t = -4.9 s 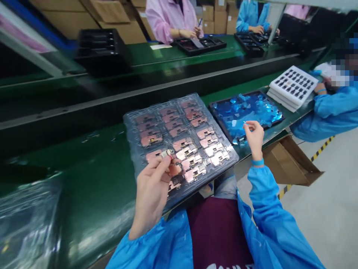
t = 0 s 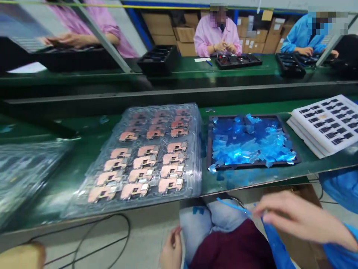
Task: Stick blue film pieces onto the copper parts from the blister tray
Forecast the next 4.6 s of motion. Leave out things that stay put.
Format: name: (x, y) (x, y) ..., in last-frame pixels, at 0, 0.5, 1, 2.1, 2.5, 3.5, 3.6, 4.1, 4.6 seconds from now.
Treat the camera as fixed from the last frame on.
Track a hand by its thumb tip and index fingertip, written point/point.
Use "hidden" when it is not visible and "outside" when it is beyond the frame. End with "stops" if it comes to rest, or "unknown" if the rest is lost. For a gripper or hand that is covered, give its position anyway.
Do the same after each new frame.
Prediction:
small copper part with blue film: (210, 111) (210, 111) (207, 105) (246, 125) (233, 152) (241, 148) (240, 150) (238, 149) (236, 148)
left hand: (181, 229)/(184, 230) (210, 217)/(219, 212) (205, 223)/(213, 213) (228, 151)/(227, 143) (223, 153)/(221, 144) (227, 149)/(231, 141) (231, 148)/(233, 142) (237, 153)/(235, 151) (235, 148)/(233, 147)
right hand: (259, 217)/(250, 216) (206, 108)/(208, 104) (209, 112)/(212, 108) (243, 134)/(251, 134) (237, 154)/(236, 154) (244, 148)/(248, 155) (241, 150)/(244, 155) (241, 146)/(238, 150) (240, 144)/(236, 144)

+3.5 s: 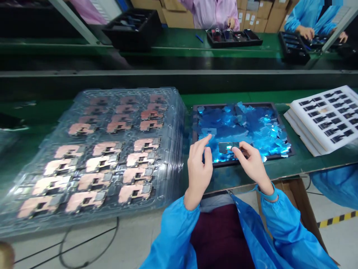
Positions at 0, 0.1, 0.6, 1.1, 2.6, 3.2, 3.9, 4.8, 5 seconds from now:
small copper part with blue film: (228, 147) (227, 149) (224, 149) (222, 149) (207, 141) (209, 142) (211, 142) (101, 109) hidden
left hand: (211, 148)/(216, 138) (215, 147)/(219, 139) (223, 154)/(220, 152) (219, 149)/(219, 146) (210, 142)/(200, 144) (211, 143)/(202, 146) (210, 139)/(207, 143) (107, 119)/(110, 117) (119, 107)/(117, 103)
right hand: (232, 148)/(237, 155) (228, 150)/(232, 156) (228, 145)/(225, 149) (226, 143)/(221, 142) (221, 146)/(216, 143) (218, 144)/(220, 146) (213, 145)/(215, 146) (220, 136)/(214, 140) (220, 138)/(214, 142)

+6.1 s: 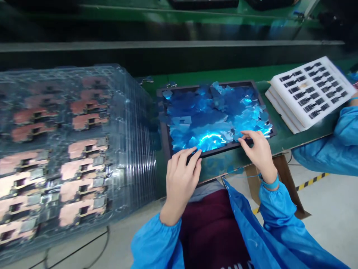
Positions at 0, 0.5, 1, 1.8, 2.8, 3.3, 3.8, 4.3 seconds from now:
small copper part with blue film: (171, 85) (171, 85) (171, 85) (171, 85) (171, 85) (171, 85) (162, 70) (151, 53)
left hand: (198, 160)/(203, 150) (199, 159)/(203, 152) (215, 172)/(220, 165) (200, 139)/(206, 121) (182, 165)/(189, 159) (180, 128)/(189, 124) (168, 133)/(170, 107) (141, 117)/(146, 101)
right hand: (241, 138)/(240, 134) (244, 120)/(242, 117) (248, 125)/(242, 117) (244, 140)/(238, 134) (240, 145)/(236, 142) (247, 106)/(240, 108) (185, 78)/(196, 76) (165, 76)/(153, 43)

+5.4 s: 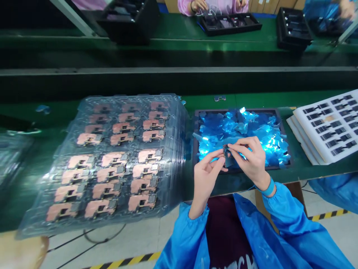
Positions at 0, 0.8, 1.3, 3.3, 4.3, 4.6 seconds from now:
small copper part with blue film: (227, 152) (212, 146) (215, 152) hidden hidden hidden
small copper part with blue film: (220, 98) (220, 98) (220, 98) (220, 98) (233, 137) (231, 138)
left hand: (226, 158)/(225, 150) (212, 148)/(210, 142) (215, 149)/(211, 153) unknown
right hand: (232, 147)/(227, 147) (252, 150)/(249, 149) (219, 156)/(219, 155) (225, 143)/(219, 147) (236, 137)/(233, 138) (238, 135)/(232, 134)

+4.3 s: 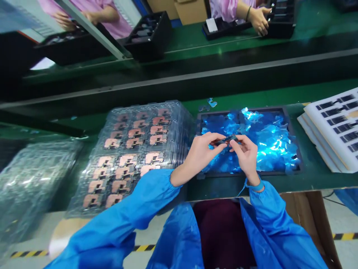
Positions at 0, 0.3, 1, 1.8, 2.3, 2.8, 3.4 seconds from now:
small copper part with blue film: (227, 140) (226, 141) (220, 139) (214, 139) hidden hidden hidden
small copper part with blue film: (204, 109) (204, 109) (204, 109) (204, 109) (204, 109) (204, 109) (216, 99)
left hand: (226, 145)/(228, 141) (226, 147)/(226, 140) (222, 143)/(223, 135) (221, 138)/(217, 138) (155, 104)/(159, 97) (204, 98)/(208, 98) (214, 104)/(215, 102)
right hand: (231, 140)/(230, 140) (235, 137)/(229, 137) (229, 144)/(223, 144) (220, 144)/(222, 141) (226, 141)/(220, 141) (228, 140)/(221, 139) (230, 139)/(223, 138)

